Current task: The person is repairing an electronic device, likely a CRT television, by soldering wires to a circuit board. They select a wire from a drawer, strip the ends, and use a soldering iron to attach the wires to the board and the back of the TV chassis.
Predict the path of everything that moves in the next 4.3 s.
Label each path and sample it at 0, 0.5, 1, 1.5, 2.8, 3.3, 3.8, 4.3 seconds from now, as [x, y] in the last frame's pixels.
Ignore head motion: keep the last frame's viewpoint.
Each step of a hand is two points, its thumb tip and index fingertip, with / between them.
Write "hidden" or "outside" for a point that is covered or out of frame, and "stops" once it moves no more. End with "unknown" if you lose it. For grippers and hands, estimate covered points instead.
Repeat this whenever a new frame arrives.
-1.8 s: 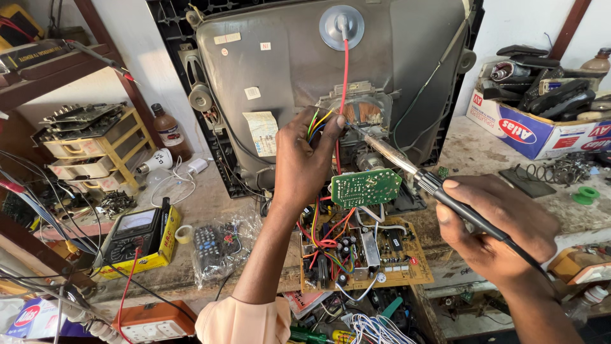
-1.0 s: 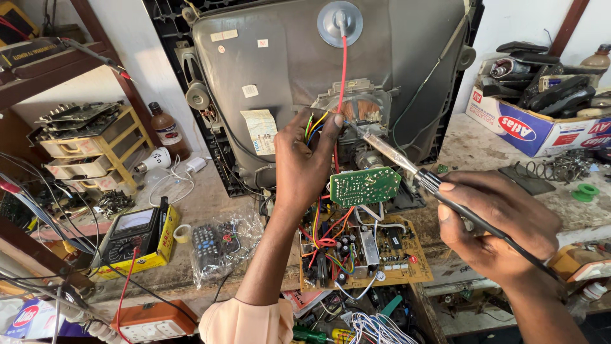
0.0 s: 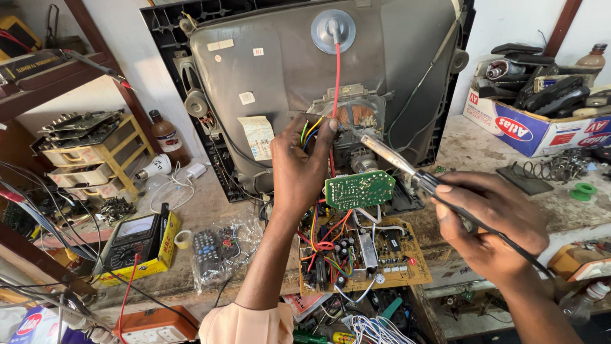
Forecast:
black-handled soldering iron: [427, 182] [447, 181] [458, 183] [465, 183] [473, 185] stops
left hand: [334, 122]/[329, 129] [333, 122]/[330, 127] [332, 121]/[328, 127] [333, 122]/[330, 129] [332, 123]/[330, 131] [332, 124]/[331, 132] [331, 124]/[329, 130] [320, 148]/[315, 121]
right hand: [441, 199]/[446, 184] [462, 203]/[470, 185] [472, 203]/[480, 186] [478, 204]/[487, 187] [484, 203]/[493, 187] [484, 205]/[495, 188] stops

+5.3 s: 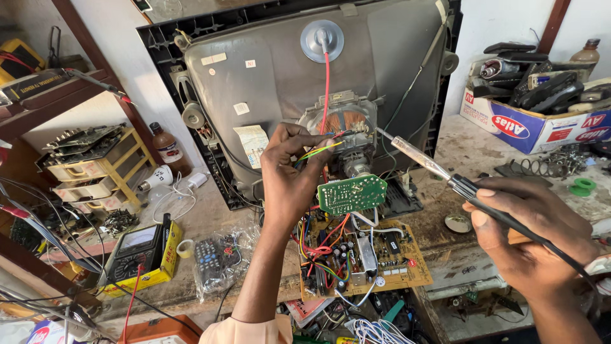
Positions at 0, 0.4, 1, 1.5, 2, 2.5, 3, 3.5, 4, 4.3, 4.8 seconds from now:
black-handled soldering iron: [463, 186] [452, 186] [426, 185] [425, 186] [423, 186] [424, 184] [425, 183] [424, 183] [421, 182] [415, 182] [413, 187]
right hand: [477, 207]/[484, 188] [467, 207]/[474, 188] [440, 205]/[446, 185] [439, 206]/[444, 188] [438, 205]/[441, 187] [438, 204]/[442, 184] [439, 204]/[443, 186] [439, 201]/[443, 185] [436, 198]/[441, 176] [431, 201]/[436, 177] [432, 205]/[431, 184]

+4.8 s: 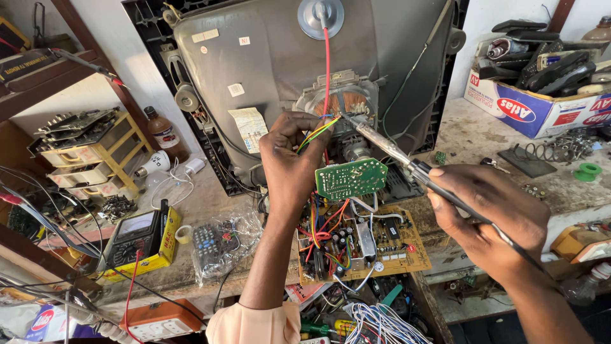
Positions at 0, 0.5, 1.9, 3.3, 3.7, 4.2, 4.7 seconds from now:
black-handled soldering iron: [420, 171] [430, 161] [441, 127] [442, 138] [441, 137] [448, 123] [444, 125]
right hand: [439, 191]/[440, 168] [445, 179]/[452, 148] [457, 139]/[466, 110] [458, 147]/[469, 122] [460, 146]/[470, 123] [476, 124]/[472, 112] [467, 128]/[469, 114]

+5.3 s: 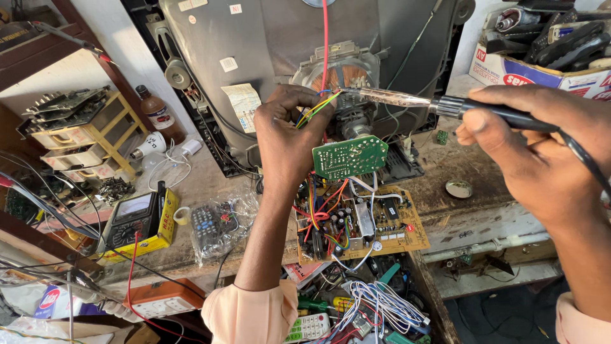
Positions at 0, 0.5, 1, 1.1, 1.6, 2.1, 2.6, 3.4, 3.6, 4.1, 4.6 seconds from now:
black-handled soldering iron: [451, 107] [449, 100] [463, 102] [461, 104] [454, 104] [451, 110] [456, 110] [452, 111] [452, 111] [458, 107] [463, 107]
right hand: [476, 111]/[480, 94] [480, 101]/[479, 91] [492, 104]/[490, 91] [492, 103]/[491, 92] [482, 105]/[482, 91] [474, 120]/[480, 97] [480, 116]/[482, 99] [478, 115]/[480, 99] [477, 117]/[479, 99] [485, 110]/[483, 95] [492, 111]/[489, 95]

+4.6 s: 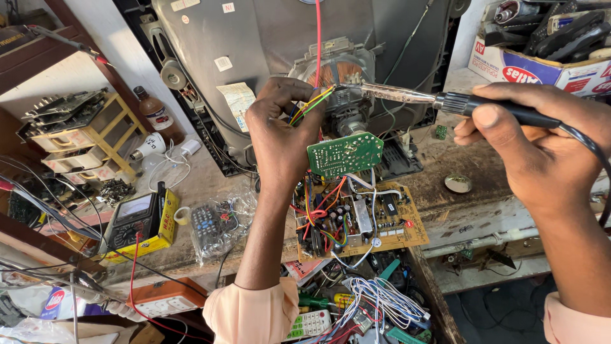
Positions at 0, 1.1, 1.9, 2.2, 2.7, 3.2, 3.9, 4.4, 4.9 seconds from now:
black-handled soldering iron: [456, 103] [471, 104] [483, 104] [507, 105] [580, 156] [542, 188] [534, 191] [551, 197] [587, 222]
bundle of yellow, green, blue and red wires: [310, 104] [311, 104] [310, 103] [312, 101] [311, 96] [305, 88] hidden hidden [308, 101]
right hand: [485, 106]/[482, 90] [504, 108]/[500, 99] [518, 111]/[516, 101] [552, 115]/[549, 101] outside [567, 179]/[563, 190] [560, 183]/[561, 193] [586, 194]/[579, 199] outside/[602, 231]

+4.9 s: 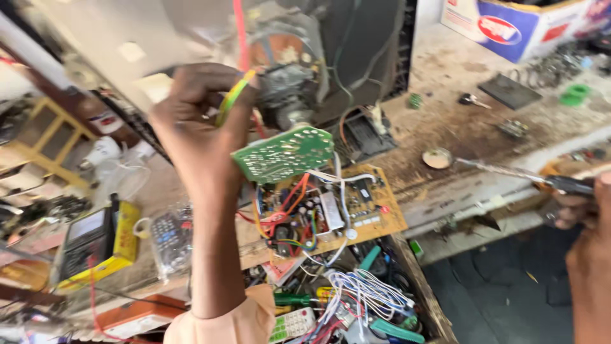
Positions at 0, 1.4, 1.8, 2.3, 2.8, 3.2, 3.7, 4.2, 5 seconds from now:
black-handled soldering iron: [563, 183] [468, 109] [402, 96] [397, 93] [396, 93] [392, 91] [393, 74] [396, 78] [389, 81]
right hand: [599, 191]/[578, 191] [523, 128]/[505, 115] [439, 102]/[431, 87] [435, 99]/[427, 83] [434, 101]/[427, 84] [425, 97]/[423, 75] [434, 77]/[423, 72] [432, 80]/[421, 73] [429, 84]/[424, 76]

